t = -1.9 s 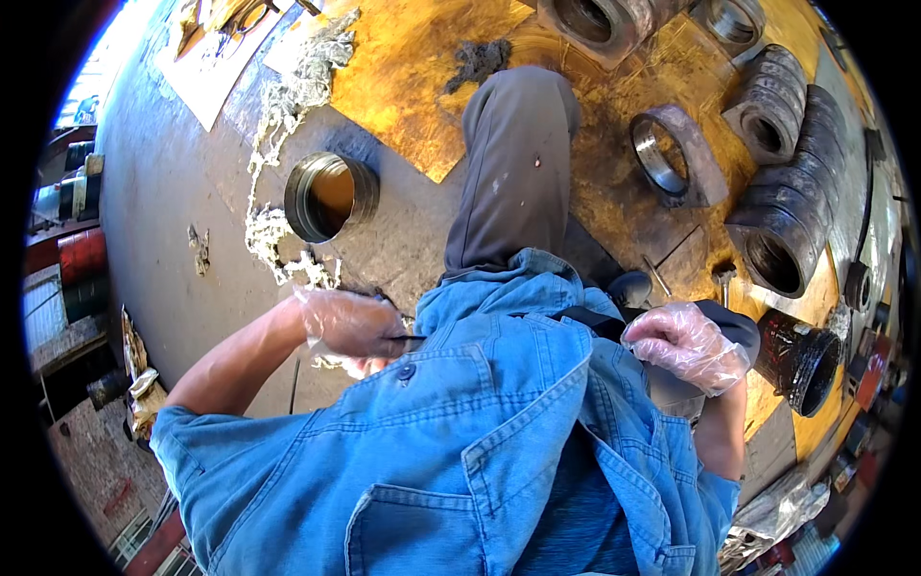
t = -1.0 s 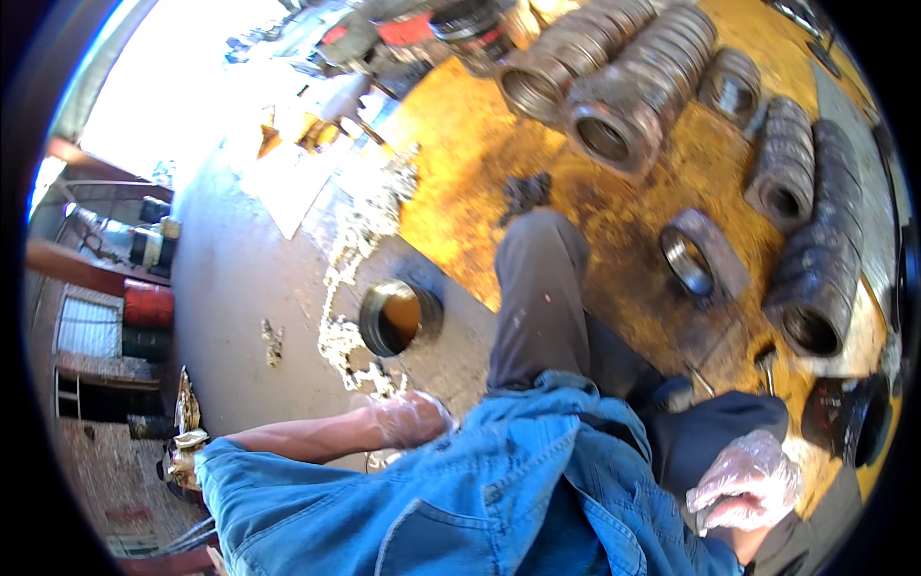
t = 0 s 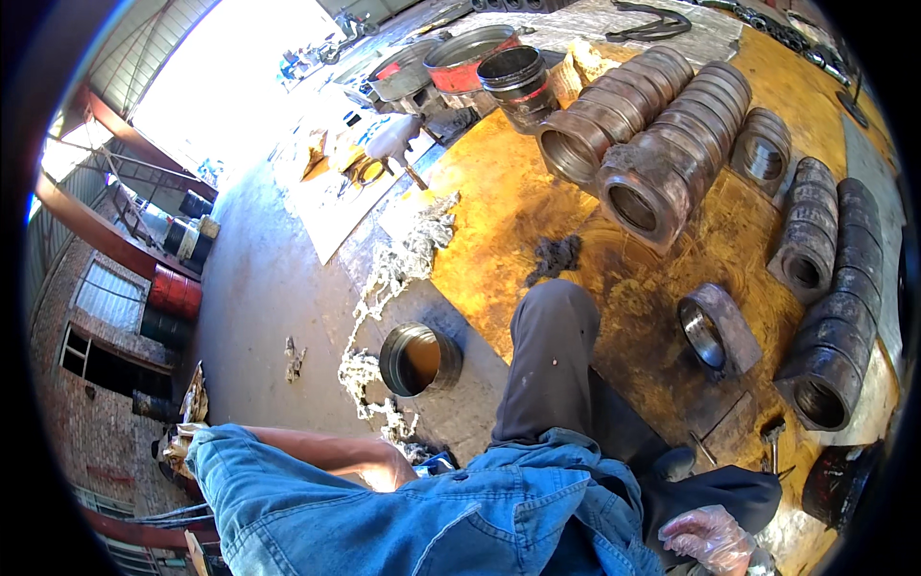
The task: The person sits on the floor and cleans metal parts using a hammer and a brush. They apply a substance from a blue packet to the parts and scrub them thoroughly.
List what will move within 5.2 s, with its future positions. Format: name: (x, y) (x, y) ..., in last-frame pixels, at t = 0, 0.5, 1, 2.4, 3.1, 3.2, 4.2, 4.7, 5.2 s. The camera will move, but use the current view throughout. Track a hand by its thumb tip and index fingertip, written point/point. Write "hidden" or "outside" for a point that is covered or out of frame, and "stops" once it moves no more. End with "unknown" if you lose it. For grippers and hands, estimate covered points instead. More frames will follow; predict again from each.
blue and black rubber glove: hidden hidden hidden (425, 478) (425, 478) (425, 478) (445, 473) (428, 479) (341, 400)
blue and black rubber glove: hidden hidden hidden hidden (429, 467) (429, 467) (445, 462) (430, 470) (323, 359)
left hand: (433, 495)/(438, 489) (469, 456)/(470, 451) (489, 443)/(488, 439) (447, 515)/(445, 516) (453, 555)/(452, 559) (438, 535)/(437, 540) (432, 461)/(432, 463) (411, 474)/(411, 473) (316, 389)/(313, 390)
right hand: (668, 545)/(667, 530) (663, 540)/(656, 531) (652, 541)/(643, 531) (652, 518)/(645, 510) (587, 453)/(586, 449) (580, 448)/(579, 444) (597, 391)/(590, 391) (629, 392)/(619, 391) (610, 390)/(604, 388)

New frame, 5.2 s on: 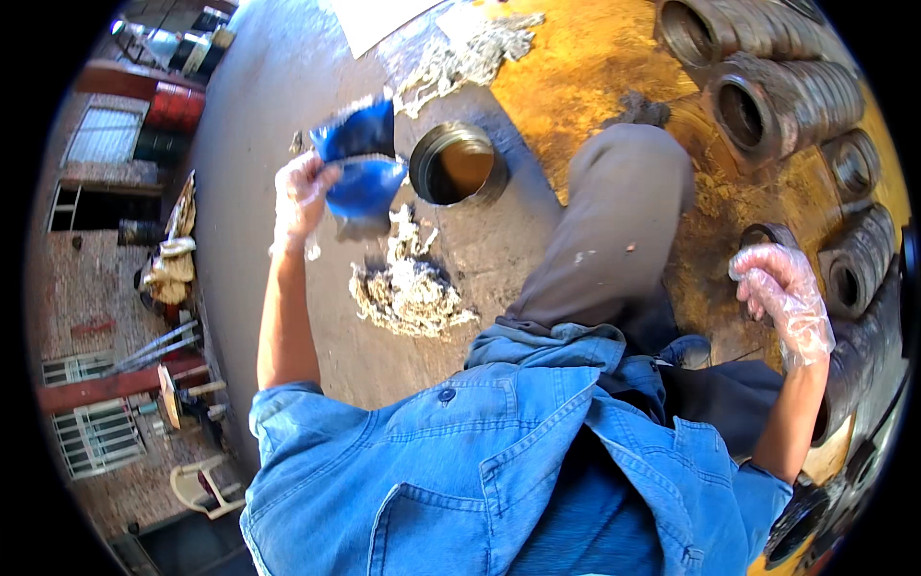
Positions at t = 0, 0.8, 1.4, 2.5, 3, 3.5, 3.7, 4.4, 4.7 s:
blue and black rubber glove: (366, 190) (843, 260) (801, 279) (780, 328) (869, 316) hidden hidden (884, 382) (875, 383)
blue and black rubber glove: (355, 132) (823, 226) (808, 231) hidden (811, 314) (811, 310) (808, 307) (806, 370) (802, 359)
left hand: (335, 171)/(331, 173) (804, 196)/(808, 190) (780, 240)/(800, 255) (772, 300)/(784, 310) (790, 297)/(814, 293) (796, 289)/(815, 284) (800, 283)/(816, 277) (808, 347)/(838, 341) (804, 333)/(832, 327)
right hand: (751, 276)/(742, 270) (838, 327)/(863, 305) (785, 338)/(795, 318) (756, 314)/(763, 290) (856, 284)/(867, 259) unknown

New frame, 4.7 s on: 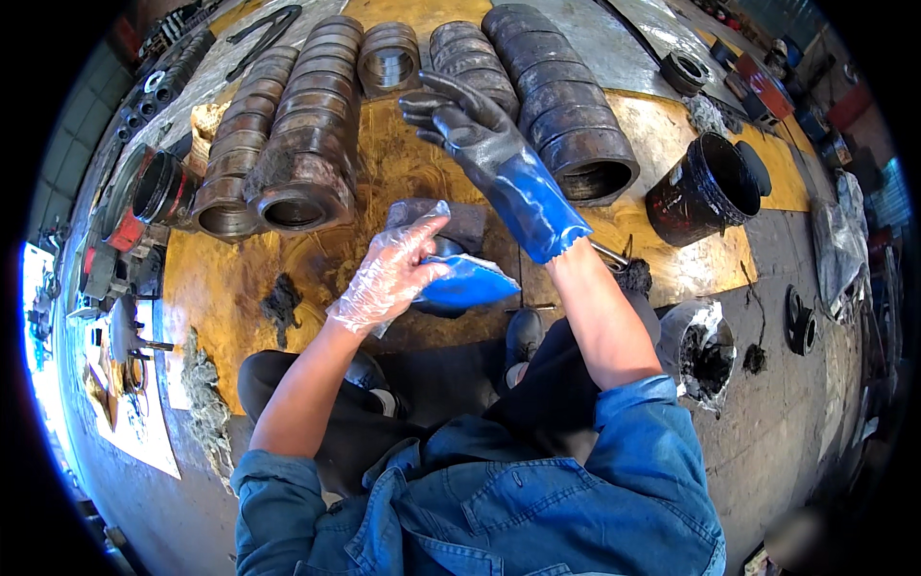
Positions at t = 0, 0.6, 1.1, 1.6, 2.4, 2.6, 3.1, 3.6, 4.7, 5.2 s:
blue and black rubber glove: (504, 166) (548, 169) hidden hidden hidden hidden hidden hidden hidden hidden
blue and black rubber glove: (463, 284) (427, 262) (398, 230) (401, 237) (429, 221) (431, 223) (441, 225) (421, 238) (379, 279) (399, 250)
left hand: (439, 273)/(444, 224) (398, 241)/(401, 219) (348, 202)/(347, 185) (331, 241)/(321, 207) (349, 272)/(358, 260) (354, 275)/(366, 266) (370, 287)/(387, 287) (366, 283)/(372, 256) (406, 273)/(415, 231) (465, 212)/(463, 192)
right hand: (438, 120)/(430, 76) (535, 90)/(484, 81) (430, 227)/(408, 244) (450, 207)/(431, 212) (500, 163)/(491, 159) (505, 162)/(495, 156) (508, 172)/(498, 164) (504, 178)/(494, 167) (476, 198)/(446, 173) (476, 196)/(447, 184)

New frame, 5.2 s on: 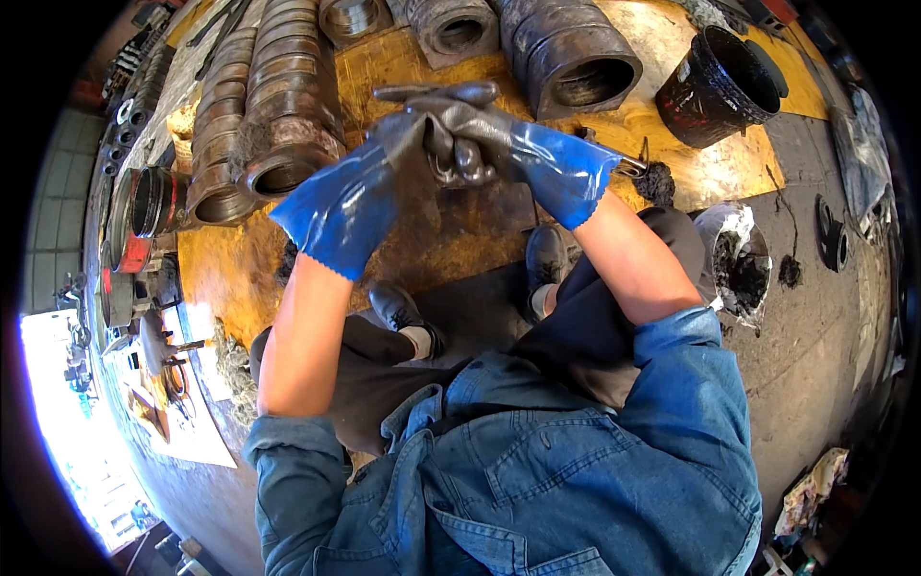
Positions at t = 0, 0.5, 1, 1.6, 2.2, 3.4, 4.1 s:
bent metal rod tool: (634, 162) (634, 162) (634, 162) (634, 162) (634, 162) (659, 167) (576, 58)
left hand: (427, 129)/(429, 110) (237, 85)/(289, 32) (171, 101)/(215, 41) (415, 174)/(418, 127) (414, 171)/(416, 124) (435, 186)/(422, 134) (491, 127)/(467, 73)
right hand: (437, 109)/(407, 105) (521, 41)/(489, 54) (543, 33)/(537, 51) (610, 308)/(606, 326) (606, 322)/(603, 341) (626, 179)/(629, 182) (602, 47)/(595, 50)

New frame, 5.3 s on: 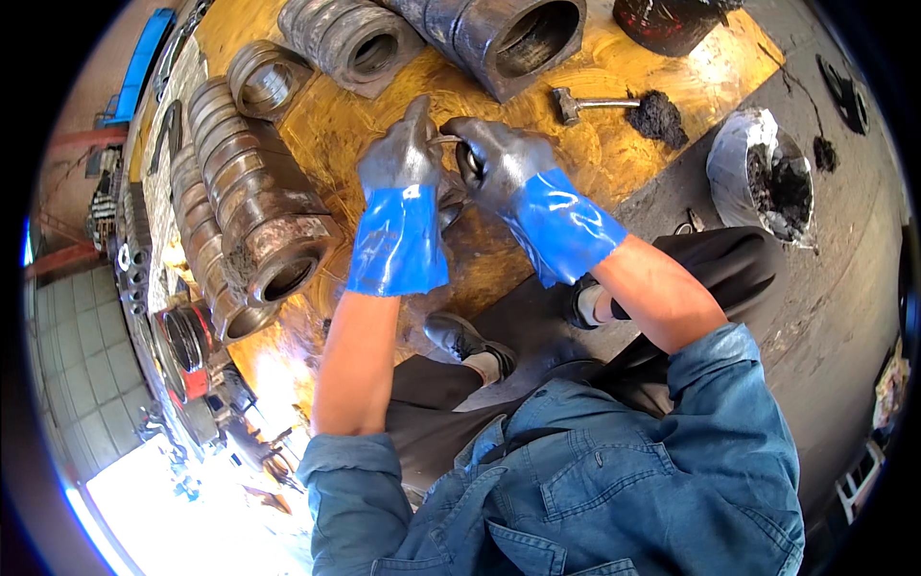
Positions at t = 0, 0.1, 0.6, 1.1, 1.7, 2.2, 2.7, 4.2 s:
bent metal rod tool: (449, 140) (452, 129) (491, 160) (481, 153) (437, 203) (447, 170) (473, 153) (464, 160)
square steel block with round bore: (448, 202) (448, 202) (421, 203) stops
left hand: (423, 143)/(418, 102) (405, 158)/(402, 118) (375, 202)/(368, 189) stops
right hand: (465, 161)/(454, 127) (481, 141)/(479, 120) (520, 168)/(520, 164) (505, 163)/(505, 164) (471, 172)/(475, 187) (484, 152)/(489, 177) (515, 134)/(520, 163) (498, 160)/(506, 178)

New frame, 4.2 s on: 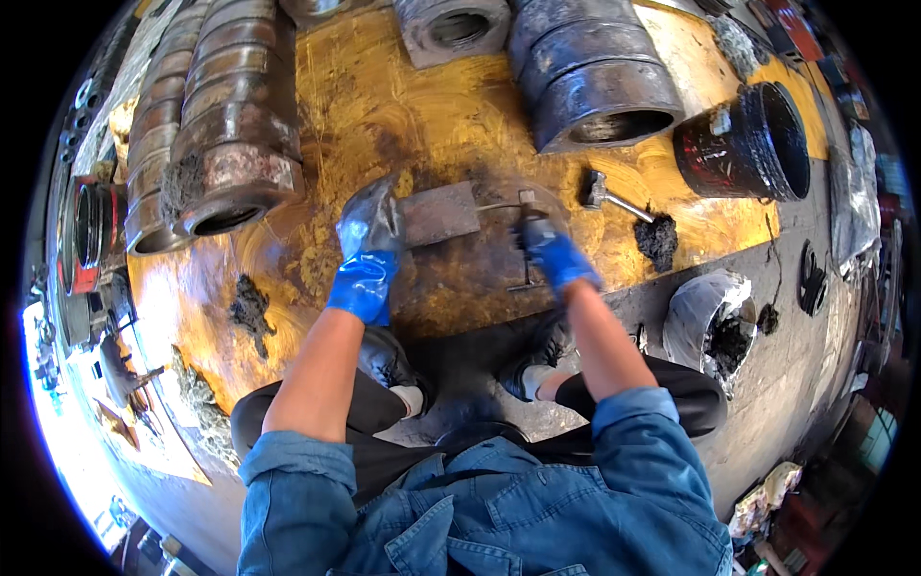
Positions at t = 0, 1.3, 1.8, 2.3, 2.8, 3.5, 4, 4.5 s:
bent metal rod tool: (504, 206) (523, 210) (482, 222) (486, 209) (511, 207) (458, 239) (512, 208) (516, 208)
right hand: (519, 214)/(513, 232) (552, 215)/(540, 239) (498, 223)/(489, 237) (507, 210)/(497, 231) (516, 212)/(511, 232) (505, 211)/(491, 224) (518, 207)/(510, 231) (527, 205)/(524, 231)

